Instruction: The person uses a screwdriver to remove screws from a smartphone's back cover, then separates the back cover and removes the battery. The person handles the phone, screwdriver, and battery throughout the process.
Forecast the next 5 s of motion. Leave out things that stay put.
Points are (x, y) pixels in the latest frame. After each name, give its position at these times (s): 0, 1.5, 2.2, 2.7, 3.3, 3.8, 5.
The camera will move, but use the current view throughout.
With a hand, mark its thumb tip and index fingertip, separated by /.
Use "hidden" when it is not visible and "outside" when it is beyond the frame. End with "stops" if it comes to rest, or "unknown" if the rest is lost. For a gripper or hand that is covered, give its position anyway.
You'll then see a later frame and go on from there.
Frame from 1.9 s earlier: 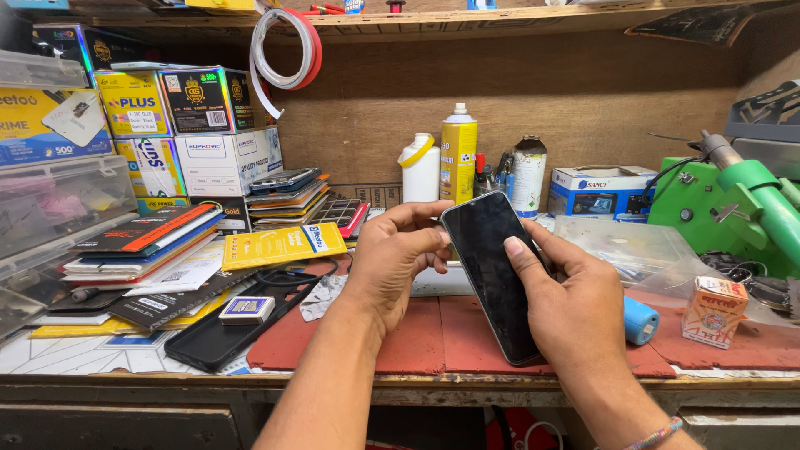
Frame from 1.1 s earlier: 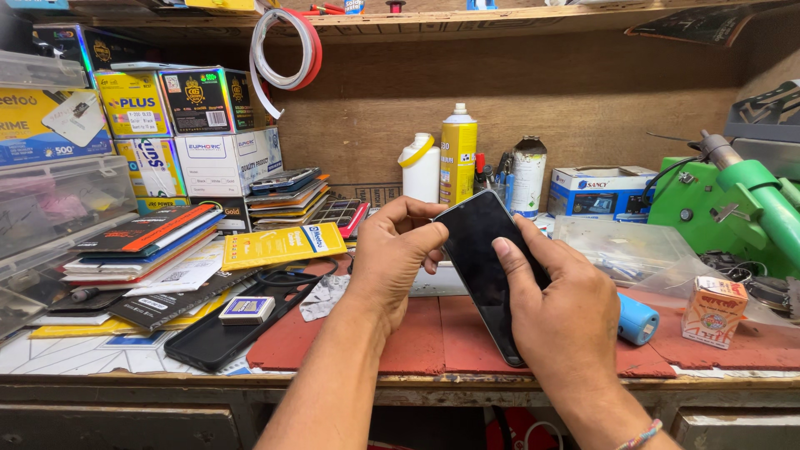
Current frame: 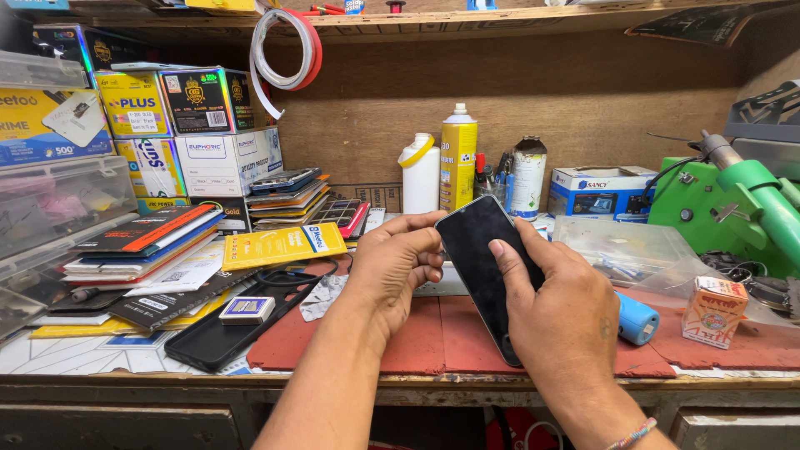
black smartphone: (494, 278) (501, 284) (503, 290) (507, 290) (506, 290) (506, 279) (509, 283)
small SIM card tray: hidden hidden (446, 255) (409, 250) (396, 282) hidden hidden
left hand: (441, 237)/(448, 218) (445, 244)/(446, 231) (440, 258)/(450, 241) (401, 255)/(403, 241) (375, 268)/(372, 264) (442, 222)/(454, 209) (449, 227)/(456, 211)
right hand: (497, 244)/(518, 223) (497, 262)/(515, 242) (501, 259)/(514, 254) (506, 260)/(520, 256) (508, 265)/(520, 254) (516, 252)/(502, 243) (520, 257)/(510, 242)

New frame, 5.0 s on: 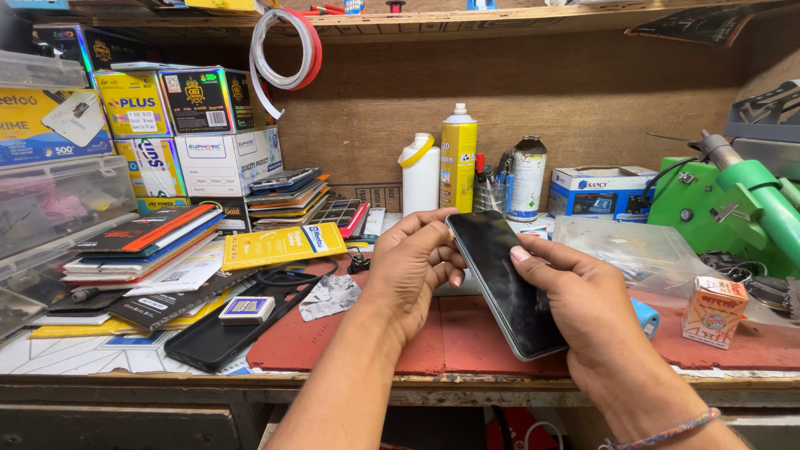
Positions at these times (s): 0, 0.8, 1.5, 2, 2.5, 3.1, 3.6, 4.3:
black smartphone: (508, 283) (509, 282) (491, 274) (492, 276) (495, 280) (492, 284) (524, 259) (524, 244)
left hand: (448, 227)/(455, 212) (451, 235)/(452, 214) (426, 223)/(454, 193) (440, 222)/(457, 193) (441, 220)/(456, 200) (444, 227)/(446, 204) (498, 263)/(499, 257) (473, 234)/(479, 220)
right hand: (518, 257)/(509, 242) (520, 256)/(512, 240) (510, 243)/(497, 229) (509, 247)/(494, 233) (510, 251)/(499, 238) (507, 253)/(502, 238) (549, 241)/(536, 239) (552, 228)/(534, 233)

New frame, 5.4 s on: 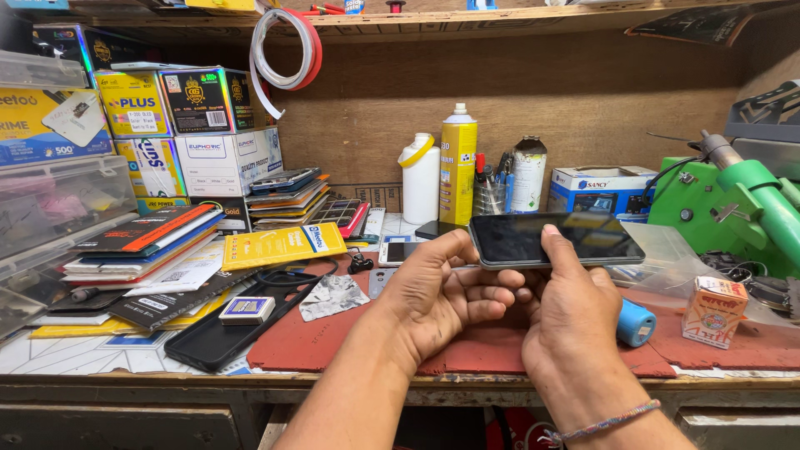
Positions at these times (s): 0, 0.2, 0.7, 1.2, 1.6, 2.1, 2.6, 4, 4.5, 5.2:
black smartphone: (554, 241) (554, 242) (552, 244) (537, 232) (513, 229) (507, 234) (497, 241) (495, 224) (499, 250) (484, 237)
silver phone back frame: hidden hidden hidden (540, 237) (513, 230) (509, 251) (497, 258) (496, 236) (512, 266) (506, 254)
left hand: (470, 242)/(476, 258) (468, 234)/(486, 255) (468, 251)/(479, 228) (474, 249)/(480, 227) (446, 232)/(448, 210) (472, 255)/(464, 218) (461, 245)/(458, 213) (434, 212)/(455, 214) (483, 234)/(491, 271) (454, 217)/(470, 240)
right hand: (556, 230)/(556, 246) (550, 230)/(550, 243) (538, 234)/(532, 241) (519, 216)/(506, 233) (522, 230)/(576, 220) (529, 242)/(552, 220) (570, 243)/(557, 247) (557, 211)/(564, 191) (555, 215)/(571, 200) (558, 206)/(563, 231)

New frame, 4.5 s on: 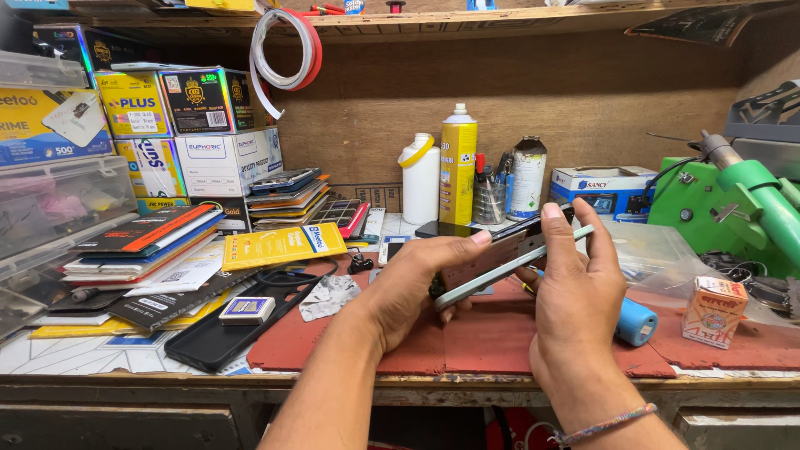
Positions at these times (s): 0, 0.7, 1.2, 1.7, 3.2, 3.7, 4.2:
black smartphone: (500, 250) (484, 237) (483, 236) (466, 226) (481, 247) (458, 234) (472, 246)
silver phone back frame: (512, 266) (507, 254) (503, 254) (483, 222) (525, 255) (498, 249) (502, 256)
phone battery with green pull tab: hidden (465, 252) (466, 255) (451, 241) (474, 257) (447, 245) (459, 255)
black plastic motherboard cover: hidden (525, 205) (526, 199) (512, 185) hidden hidden (506, 334)
left hand: (484, 234)/(491, 271) (455, 217)/(471, 240) (451, 213)/(473, 232) (415, 204)/(464, 216) (449, 215)/(490, 244) (421, 210)/(454, 227) (442, 216)/(472, 246)
right hand: (556, 214)/(571, 200) (559, 205)/(564, 231) (623, 227)/(592, 229) (486, 235)/(537, 198) (547, 230)/(557, 240) (527, 232)/(562, 232) (501, 240)/(505, 214)

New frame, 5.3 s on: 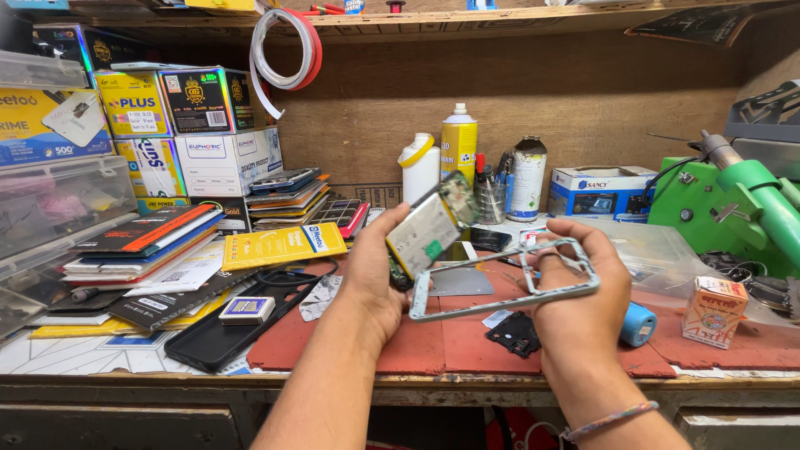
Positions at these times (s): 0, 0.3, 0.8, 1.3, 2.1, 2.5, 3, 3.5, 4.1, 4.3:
black smartphone: (431, 229) (402, 222) (400, 213) (444, 209) (476, 226) (479, 228) (459, 215) stops
silver phone back frame: (502, 279) (466, 281) (453, 330) stops
phone battery with green pull tab: (422, 236) (396, 231) (393, 222) (435, 220) (466, 243) (468, 246) (454, 228) (444, 225) stops
left hand: (403, 205)/(430, 221) (383, 203)/(400, 225) (369, 194)/(401, 215) (394, 195)/(454, 200) (426, 220)/(484, 230) (428, 220)/(487, 235) (407, 213)/(464, 208) (401, 200)/(459, 206) (408, 199)/(465, 208) (409, 200)/(462, 206)
right hand: (542, 251)/(547, 231) (569, 249)/(561, 227) (529, 242)/(532, 232) (495, 236)/(506, 215) (523, 253)/(528, 226) (526, 257)/(537, 231) (479, 252)/(511, 229) (460, 251)/(468, 236) (458, 253)/(472, 230) (454, 255)/(467, 246)

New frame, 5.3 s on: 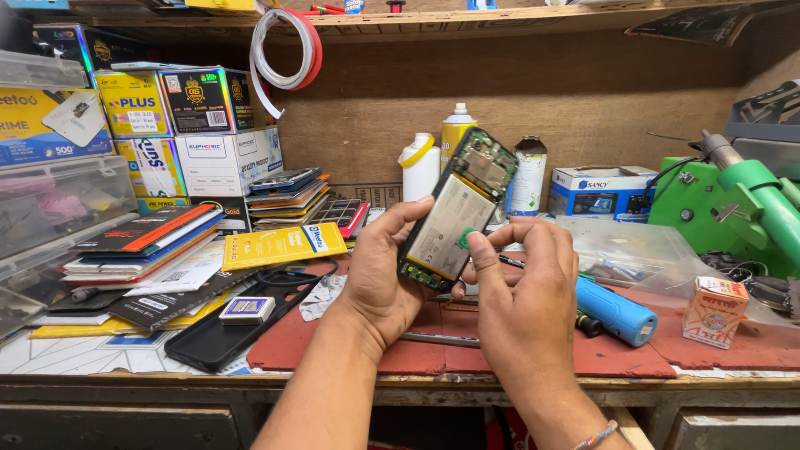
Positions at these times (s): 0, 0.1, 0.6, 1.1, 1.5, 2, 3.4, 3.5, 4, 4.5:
black smartphone: (459, 209) (467, 211) (476, 215) (460, 210) (463, 213) (451, 215) (459, 218) (459, 219) (461, 222) (460, 227)
phone battery with green pull tab: (451, 226) (458, 230) (466, 235) (455, 268) (455, 267) (499, 239) (504, 257) (504, 258) (510, 261) (508, 266)
left hand: (419, 195)/(466, 203) (428, 201)/(471, 207) (439, 211)/(478, 218) (428, 204)/(462, 207) (429, 204)/(465, 206) (412, 199)/(463, 202) (425, 202)/(461, 203) (426, 203)/(462, 203) (431, 206)/(461, 208) (447, 227)/(462, 229)
right hand: (475, 238)/(492, 242) (471, 238)/(494, 244) (485, 246)/(495, 256) (483, 251)/(484, 266) (481, 245)/(487, 260) (523, 240)/(525, 264) (534, 252)/(551, 260) (534, 253)/(550, 260) (544, 258)/(554, 260) (551, 261)/(556, 262)

